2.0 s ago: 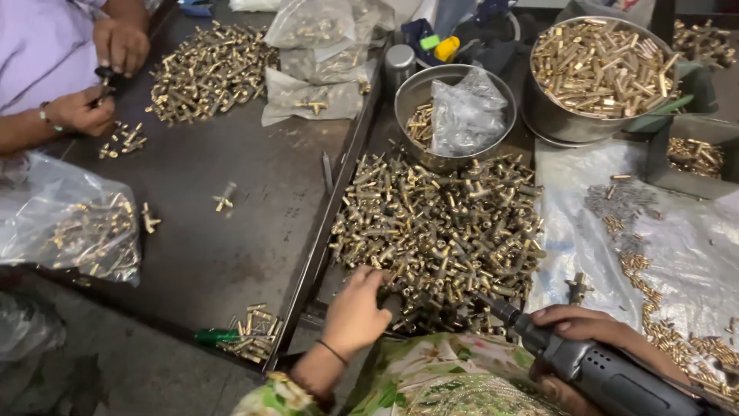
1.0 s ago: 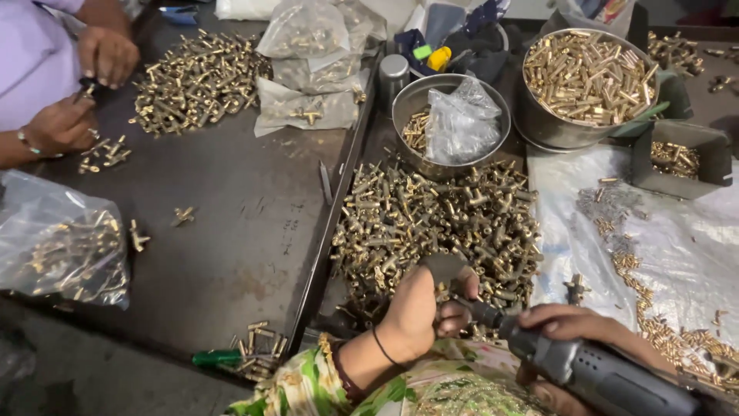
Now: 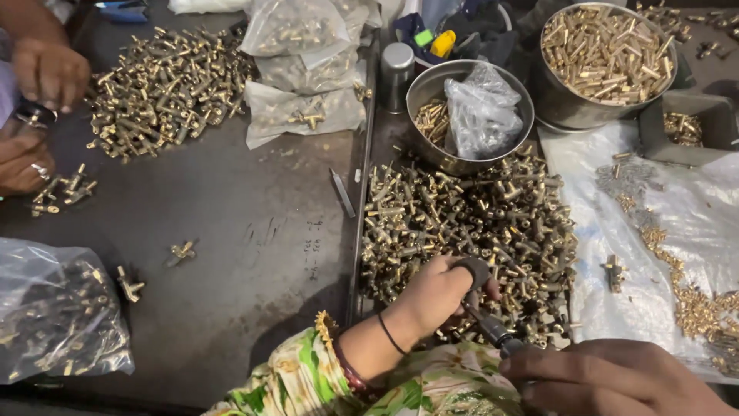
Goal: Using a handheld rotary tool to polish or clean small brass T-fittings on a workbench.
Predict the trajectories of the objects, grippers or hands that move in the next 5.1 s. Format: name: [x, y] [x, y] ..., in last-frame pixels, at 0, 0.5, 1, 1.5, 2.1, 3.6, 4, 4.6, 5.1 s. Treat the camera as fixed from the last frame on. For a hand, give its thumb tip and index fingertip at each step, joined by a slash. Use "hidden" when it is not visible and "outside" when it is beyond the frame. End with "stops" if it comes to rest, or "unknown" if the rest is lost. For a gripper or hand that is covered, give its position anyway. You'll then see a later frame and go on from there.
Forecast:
grey handheld rotary tool: [514, 350] [516, 332] [518, 336] [581, 316] [597, 319] [602, 315] [597, 319] [588, 328] [580, 335]
brass T-fitting: [471, 296] [452, 279] [244, 186] stops
brass T-fitting: hidden hidden hidden [450, 207] [473, 256] [466, 249] [474, 256] [461, 279] [441, 300]
left hand: [479, 270]/[495, 294] [460, 267]/[476, 291] [418, 216]/[434, 210] [428, 212]/[444, 200] [455, 232]/[468, 255] [438, 215]/[472, 241] [448, 229]/[473, 239] [436, 252]/[460, 254] [414, 260]/[437, 263]
right hand: [562, 411]/[536, 381] [561, 402]/[542, 371] [563, 371]/[542, 357] [545, 331]/[546, 291] [550, 336]/[562, 289] [578, 336]/[587, 284] unknown

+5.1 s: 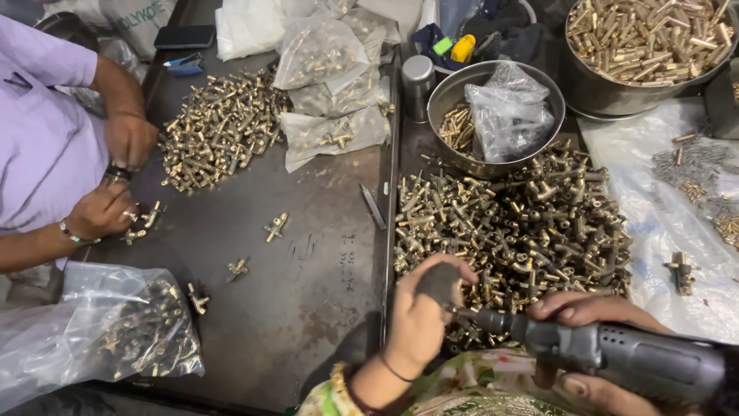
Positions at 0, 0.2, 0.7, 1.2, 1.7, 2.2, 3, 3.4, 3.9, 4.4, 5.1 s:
grey handheld rotary tool: [606, 350] [589, 366] [599, 354] [611, 307] [628, 329] [630, 331] [603, 322] [601, 316] [608, 340] [629, 317] [619, 334]
brass T-fitting: [450, 310] [383, 284] [251, 233] stops
brass T-fitting: hidden hidden [455, 184] [466, 266] [473, 270] [480, 282] [258, 221] stops
brass T-fitting: hidden hidden hidden hidden hidden hidden [394, 198] [437, 242] [460, 274] [462, 286] [453, 280]
left hand: [434, 270]/[456, 273] [358, 242]/[355, 228] [454, 197]/[460, 183] [468, 232]/[473, 258] [463, 232]/[490, 257] [455, 259]/[476, 264] [397, 214]/[401, 206] [439, 231]/[440, 233] [455, 239]/[478, 268] [446, 247]/[474, 254] [442, 239]/[471, 252]
right hand: [558, 382]/[561, 325] [536, 379]/[540, 329] [573, 356]/[561, 327] [562, 328]/[572, 280] [577, 349]/[591, 299] [573, 351]/[583, 303] [551, 329]/[566, 286] [551, 328]/[565, 282] [560, 349]/[569, 304] [582, 345]/[583, 289] [571, 351]/[579, 298]

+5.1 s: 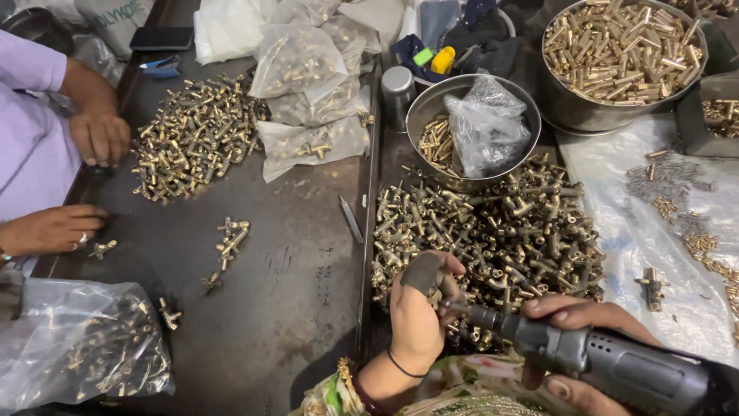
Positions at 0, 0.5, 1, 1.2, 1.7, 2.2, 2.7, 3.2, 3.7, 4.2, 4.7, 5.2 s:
grey handheld rotary tool: [600, 356] [594, 368] [547, 398] [547, 401] [547, 403] [547, 397] [563, 385] [565, 376] [570, 352] [600, 353] [615, 383] [591, 387]
brass T-fitting: [436, 298] [440, 296] [449, 302] [449, 302] [447, 309] [447, 304] [388, 277] [233, 244] stops
brass T-fitting: hidden hidden hidden hidden hidden hidden hidden hidden [417, 218] [450, 288] [454, 303] [324, 246]
left hand: [425, 257]/[455, 269] [432, 254]/[464, 271] [450, 263]/[472, 279] [451, 266]/[473, 283] [445, 274]/[470, 288] [444, 267]/[468, 281] [378, 244]/[396, 265] [409, 234]/[430, 215] [411, 203]/[429, 201] [449, 248]/[476, 285] [464, 265]/[488, 291] [374, 257]/[374, 259]
right hand: [554, 373]/[562, 318] [543, 382]/[554, 332] [567, 377]/[533, 368] [577, 368]/[534, 376] [571, 405]/[535, 390] [566, 400]/[530, 382] [559, 395]/[538, 364] [557, 379]/[537, 359] [534, 363]/[537, 323] [556, 362]/[562, 315] [563, 397]/[574, 345] [543, 400]/[547, 351]

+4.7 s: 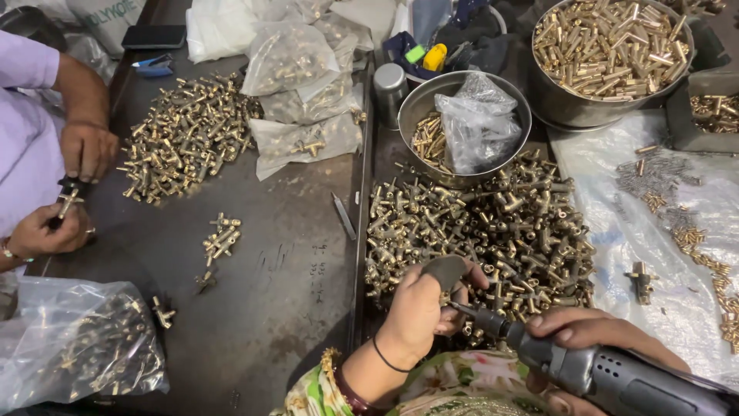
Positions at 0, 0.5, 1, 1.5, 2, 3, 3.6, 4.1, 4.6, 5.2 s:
grey handheld rotary tool: [600, 372] [579, 377] [561, 361] [554, 360] [570, 358] [581, 385] [574, 395] [572, 379] [564, 380] [588, 361]
brass T-fitting: [446, 298] [318, 244] [234, 218] [234, 218] [234, 218] hidden hidden hidden hidden hidden
brass T-fitting: hidden hidden hidden hidden [419, 272] [437, 314] [439, 320] [286, 245] [214, 224] [214, 224]
brass T-fitting: hidden hidden hidden hidden hidden hidden hidden hidden [416, 260] [442, 302]
left hand: [455, 260]/[479, 285] [368, 253]/[368, 256] [387, 249]/[398, 233] [385, 254]/[399, 242] [402, 249]/[411, 250] [441, 273]/[462, 299] [446, 277]/[469, 298] [364, 258]/[367, 241] [411, 269]/[416, 255] [446, 267]/[459, 298]
right hand: [551, 388]/[561, 336] [533, 391]/[536, 344] [522, 383]/[521, 338] [517, 379]/[516, 333] [525, 374]/[528, 328] [533, 390]/[541, 349] [533, 405]/[536, 368] [534, 392]/[538, 350] [527, 389]/[528, 346] [544, 373]/[545, 325]

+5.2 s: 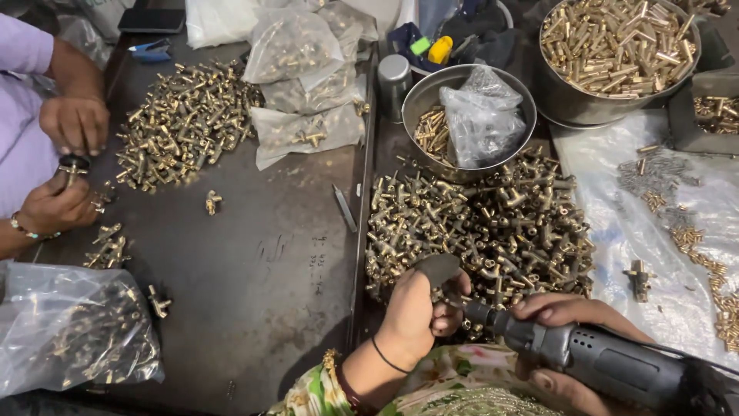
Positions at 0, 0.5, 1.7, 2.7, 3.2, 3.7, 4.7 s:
grey handheld rotary tool: [587, 354] [608, 343] [593, 345] [605, 348] [573, 404] [524, 379] [584, 378]
brass T-fitting: [442, 294] [439, 304] [205, 205] stops
brass T-fitting: hidden hidden hidden [442, 301] [442, 315] [446, 318] [217, 225]
left hand: [446, 260]/[459, 291] [428, 255]/[462, 279] [390, 274]/[399, 257] [440, 260]/[469, 298] [461, 279]/[488, 311] [465, 287]/[486, 317] [401, 295]/[417, 270]
right hand: [542, 366]/[544, 318] [557, 371]/[560, 310] [543, 366]/[549, 320] [558, 375]/[559, 322] [590, 399]/[558, 382] outside [583, 385]/[562, 352]

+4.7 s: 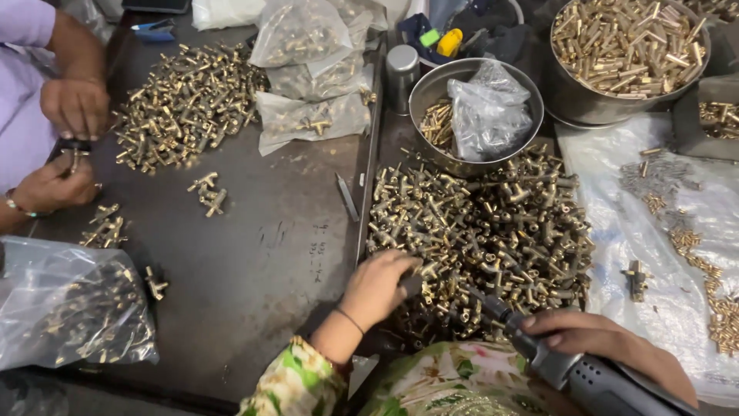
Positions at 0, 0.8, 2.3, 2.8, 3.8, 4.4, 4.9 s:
grey handheld rotary tool: [577, 373] [576, 377] [576, 372] [577, 363] [500, 356] [547, 385] [549, 387]
brass T-fitting: [423, 270] [438, 287] [237, 215] stops
brass T-fitting: hidden hidden [427, 274] [445, 300] [444, 300] [314, 218] [247, 215]
left hand: [397, 286]/[415, 262] [438, 255]/[461, 284] [410, 304]/[429, 289] [448, 271]/[446, 288] [450, 273]/[464, 294] [361, 229]/[361, 228] [433, 288]/[440, 277]
right hand: [576, 380]/[557, 346] [529, 379]/[538, 342] [557, 377]/[544, 343] [535, 372]/[538, 331] outside/[509, 395] [559, 402]/[533, 376] [559, 404]/[534, 376]

